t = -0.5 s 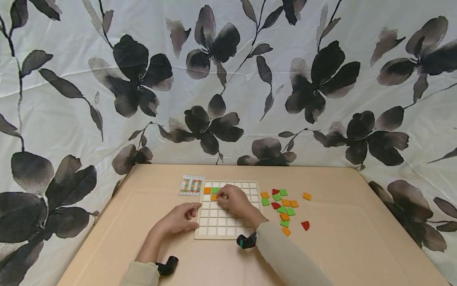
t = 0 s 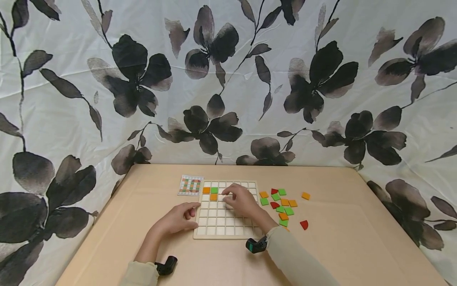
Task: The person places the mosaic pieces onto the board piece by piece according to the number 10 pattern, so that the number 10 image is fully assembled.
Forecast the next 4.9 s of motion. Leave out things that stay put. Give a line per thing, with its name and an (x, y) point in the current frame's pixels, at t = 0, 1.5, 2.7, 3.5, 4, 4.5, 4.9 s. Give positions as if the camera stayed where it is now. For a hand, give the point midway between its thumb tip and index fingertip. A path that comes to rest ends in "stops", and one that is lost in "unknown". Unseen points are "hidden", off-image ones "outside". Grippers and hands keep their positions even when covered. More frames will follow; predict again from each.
green square tile: (283, 222) (283, 222) (283, 222) (283, 221) (283, 221) (276, 218) (270, 216)
right hand: (221, 199) (274, 214) (285, 221) (283, 224) (283, 223) (275, 221) (269, 219)

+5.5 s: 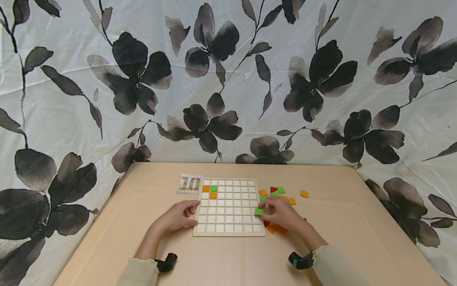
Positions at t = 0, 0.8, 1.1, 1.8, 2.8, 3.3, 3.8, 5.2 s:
green square tile: (258, 211) (247, 208) (243, 208) (234, 205) (225, 203) (219, 200) (214, 202) (212, 202)
right hand: (258, 214) (246, 211) (242, 210) (232, 207) (223, 205) (216, 202) (212, 204) (220, 204)

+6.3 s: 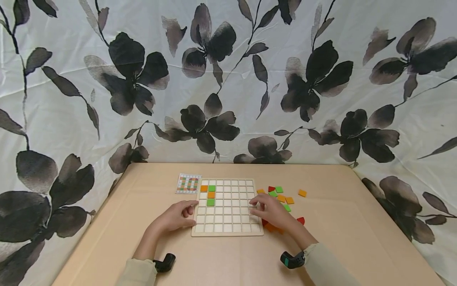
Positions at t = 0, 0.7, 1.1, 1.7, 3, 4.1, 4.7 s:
orange square tile: hidden hidden hidden (281, 227) (261, 215) (236, 212) (225, 211)
right hand: (249, 210) (266, 218) (274, 226) (279, 230) (259, 218) (232, 215) (223, 214)

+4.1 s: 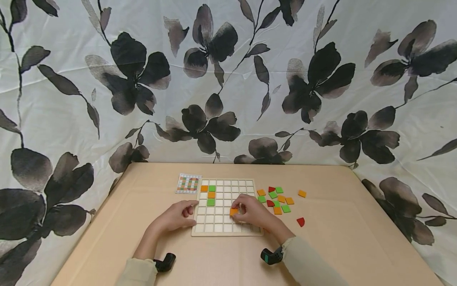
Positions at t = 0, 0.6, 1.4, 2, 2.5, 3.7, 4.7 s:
orange square tile: (234, 212) (223, 211) (211, 213) stops
right hand: (230, 215) (220, 213) (207, 215) (206, 214) (208, 211) (233, 207) (253, 205)

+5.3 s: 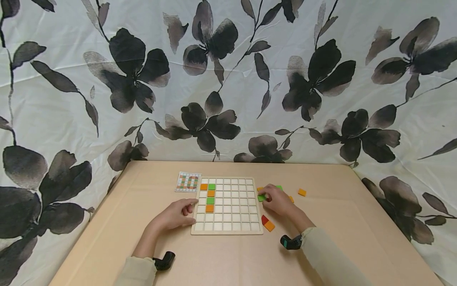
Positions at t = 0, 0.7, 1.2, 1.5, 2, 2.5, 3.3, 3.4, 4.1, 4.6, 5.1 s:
green square tile: (261, 198) (262, 199) (253, 199) (247, 202) (235, 208) (223, 213) (210, 218) stops
right hand: (259, 200) (260, 201) (252, 202) (245, 205) (234, 209) (220, 215) (208, 219) (208, 220) (208, 219) (215, 218) (224, 218)

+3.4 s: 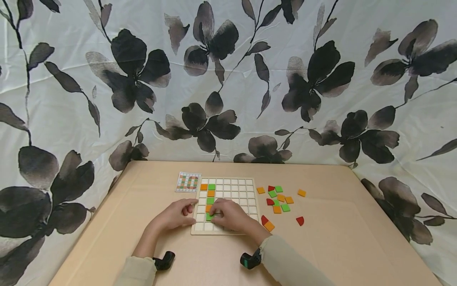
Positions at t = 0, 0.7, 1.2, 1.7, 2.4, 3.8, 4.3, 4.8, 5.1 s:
right hand: (208, 219) (208, 218) (215, 217) (224, 217) (239, 218) (266, 231) stops

